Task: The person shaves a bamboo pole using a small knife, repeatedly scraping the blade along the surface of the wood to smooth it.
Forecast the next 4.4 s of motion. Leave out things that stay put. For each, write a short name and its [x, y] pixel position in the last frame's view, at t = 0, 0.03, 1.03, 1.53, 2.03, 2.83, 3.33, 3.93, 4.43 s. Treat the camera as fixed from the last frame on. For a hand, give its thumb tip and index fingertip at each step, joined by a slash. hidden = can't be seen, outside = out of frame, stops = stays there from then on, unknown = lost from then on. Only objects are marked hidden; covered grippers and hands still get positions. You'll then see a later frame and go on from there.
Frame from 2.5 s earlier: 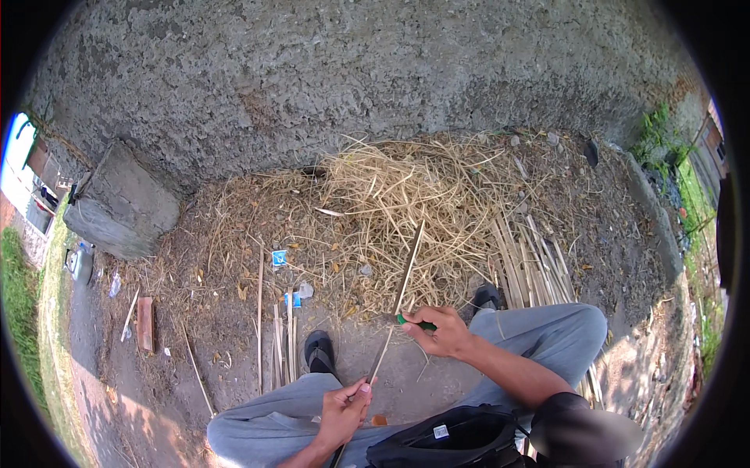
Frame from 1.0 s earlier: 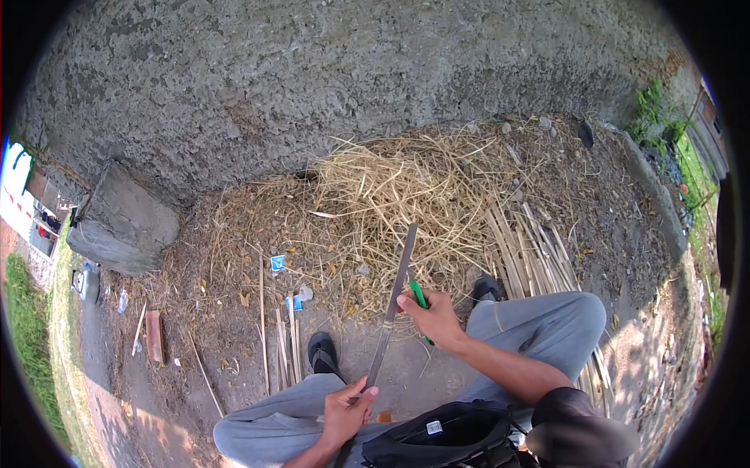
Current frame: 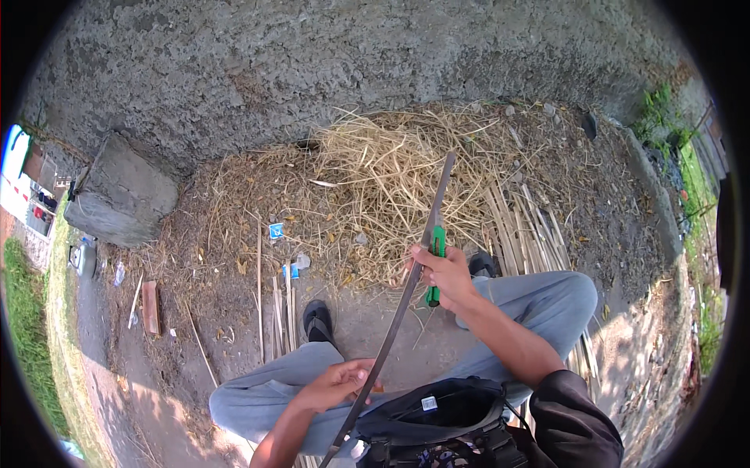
long flat bamboo strip: [401, 310] [401, 312] [413, 267] [419, 268] [372, 293] [392, 266] [396, 261] [414, 296] [385, 270]
green utility knife: [436, 260] [439, 259] [433, 269] [447, 250] [398, 305] [399, 314] [406, 296] [453, 238] [402, 308]
left hand: [367, 374]/[378, 368] [366, 377]/[377, 368] [393, 318]/[390, 322] [379, 331]/[386, 336] [363, 327]/[375, 335] [371, 334]/[376, 343] [372, 341]/[373, 346] [381, 362]/[381, 368] [361, 336]/[368, 342]
right hand: [414, 250]/[413, 254] [418, 246]/[416, 251] [414, 262]/[411, 269] [430, 251]/[429, 255] [396, 312]/[392, 295] [395, 320]/[394, 305] [398, 303]/[400, 289] [439, 247]/[444, 239] [397, 313]/[399, 300]

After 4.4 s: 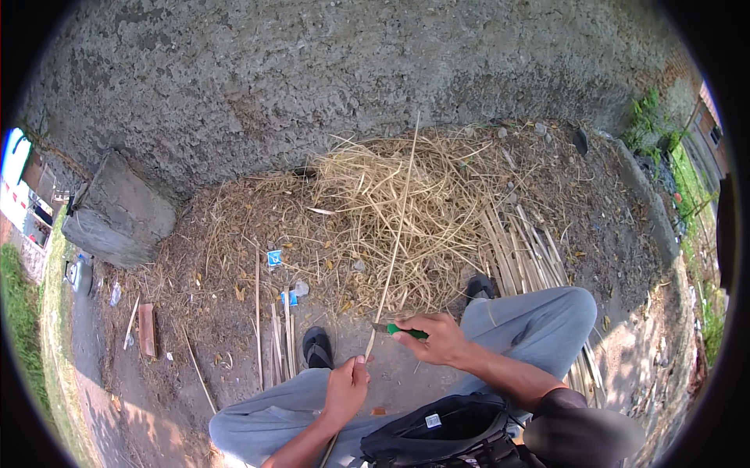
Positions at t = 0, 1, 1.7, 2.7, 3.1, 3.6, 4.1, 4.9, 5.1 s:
long flat bamboo strip: [384, 295] [394, 270] [392, 274] [396, 320] [398, 340] [379, 357] [339, 348] [386, 293] [384, 264]
green utility knife: [403, 331] [398, 343] [402, 328] [445, 256] [462, 246] [447, 256] [435, 291] [397, 329] [394, 334]
left hand: [362, 360]/[369, 365] [372, 359]/[380, 363] [374, 362]/[387, 372] [345, 419]/[348, 422] [322, 459]/[326, 459] [312, 466]/[317, 463] [293, 464]/[296, 459] [359, 360]/[370, 370] [358, 341]/[371, 351]
right hand: [398, 336]/[400, 323] [393, 351]/[394, 337] [404, 325]/[407, 312] [444, 256]/[448, 251] [454, 246]/[459, 243] [441, 257]/[444, 251] [428, 281]/[432, 289] [390, 336]/[393, 326] [389, 340]/[394, 330]

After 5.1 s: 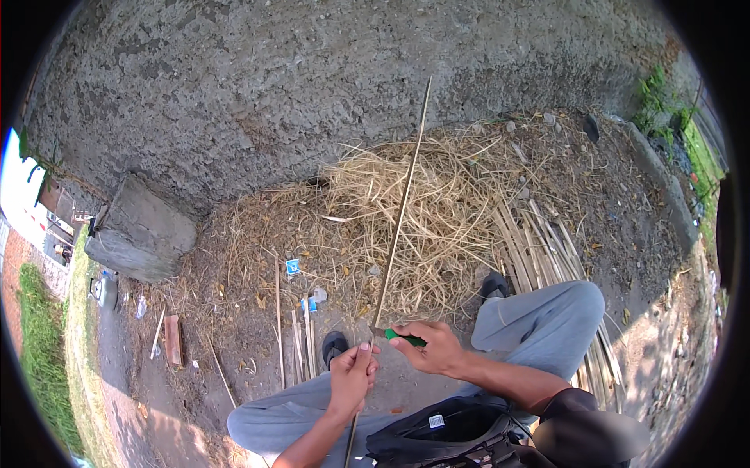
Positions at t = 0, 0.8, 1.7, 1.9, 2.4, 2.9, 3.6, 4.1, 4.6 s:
long flat bamboo strip: [389, 269] [384, 267] [386, 266] [386, 261] [388, 269] [382, 270] [394, 270] [416, 292] [400, 322]
green utility knife: [400, 337] [398, 333] [400, 332] [400, 333] [401, 331] [399, 327] [412, 282] [466, 217] [478, 187]
left hand: [366, 345]/[379, 353] [374, 348]/[384, 355] [376, 350]/[381, 352] [375, 351]/[379, 355] [377, 351]/[381, 355] [375, 349]/[383, 353] [378, 355]/[386, 360] [368, 393]/[377, 397] [337, 439]/[344, 456]
right hand: [395, 343]/[400, 333] [394, 340]/[397, 324] [396, 338]/[399, 323] [395, 339]/[398, 324] [396, 338]/[400, 325] [393, 333]/[397, 319] [406, 291]/[413, 282] [450, 225]/[455, 220] [471, 187]/[477, 191]

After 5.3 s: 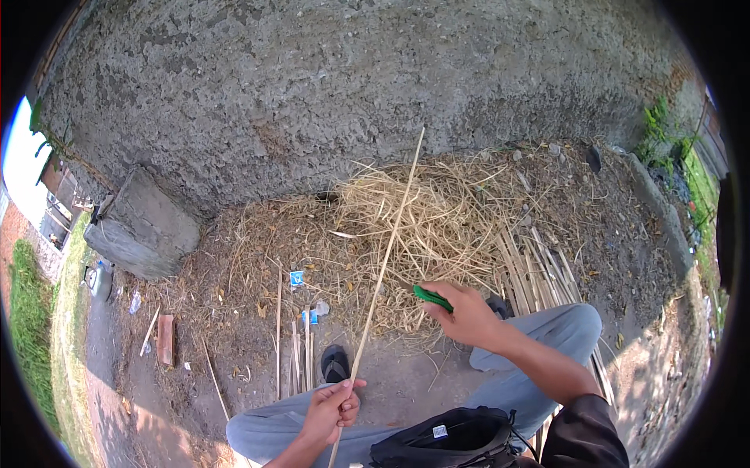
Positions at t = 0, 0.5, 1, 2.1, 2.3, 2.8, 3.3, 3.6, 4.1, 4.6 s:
long flat bamboo strip: [373, 307] [389, 293] [381, 287] [432, 311] [428, 320] [387, 319] [378, 316] [392, 283] [422, 302] [415, 304]
green utility knife: [431, 297] [395, 341] [391, 353] [478, 245] [483, 242] [448, 289] [402, 339] [395, 351] [463, 263] [436, 292]
left hand: [348, 382]/[362, 387] [369, 360]/[386, 365] [373, 366]/[382, 380] [385, 401]/[383, 405] [369, 417]/[368, 418] [334, 428]/[342, 443] [354, 390]/[368, 396] [368, 374]/[378, 385] [373, 397]/[379, 406] [374, 402]/[379, 409]
right hand: [428, 306]/[424, 284] [400, 349]/[403, 335] [391, 359]/[391, 343] [474, 246]/[477, 237] [481, 242]/[484, 235] [455, 282]/[448, 291] [405, 345]/[406, 334] [395, 361]/[396, 343] [458, 267]/[457, 267] [433, 300]/[435, 291]

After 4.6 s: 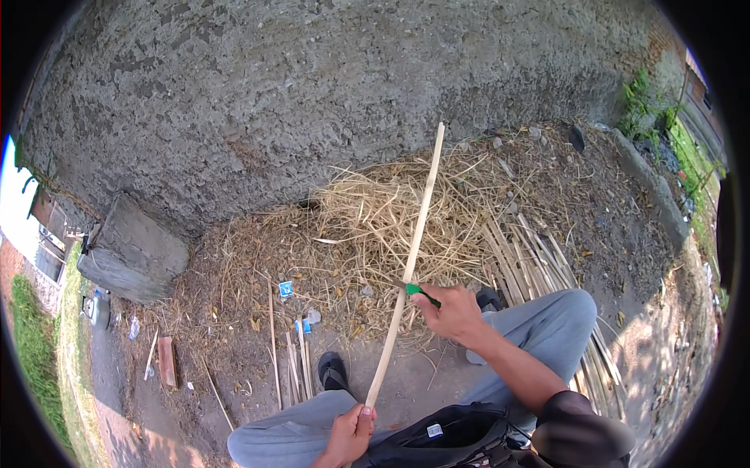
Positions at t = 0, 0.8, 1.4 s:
green utility knife: [418, 292] [427, 277] [422, 282]
left hand: [367, 409]/[374, 414] [365, 413]/[371, 425] [351, 430]/[354, 442]

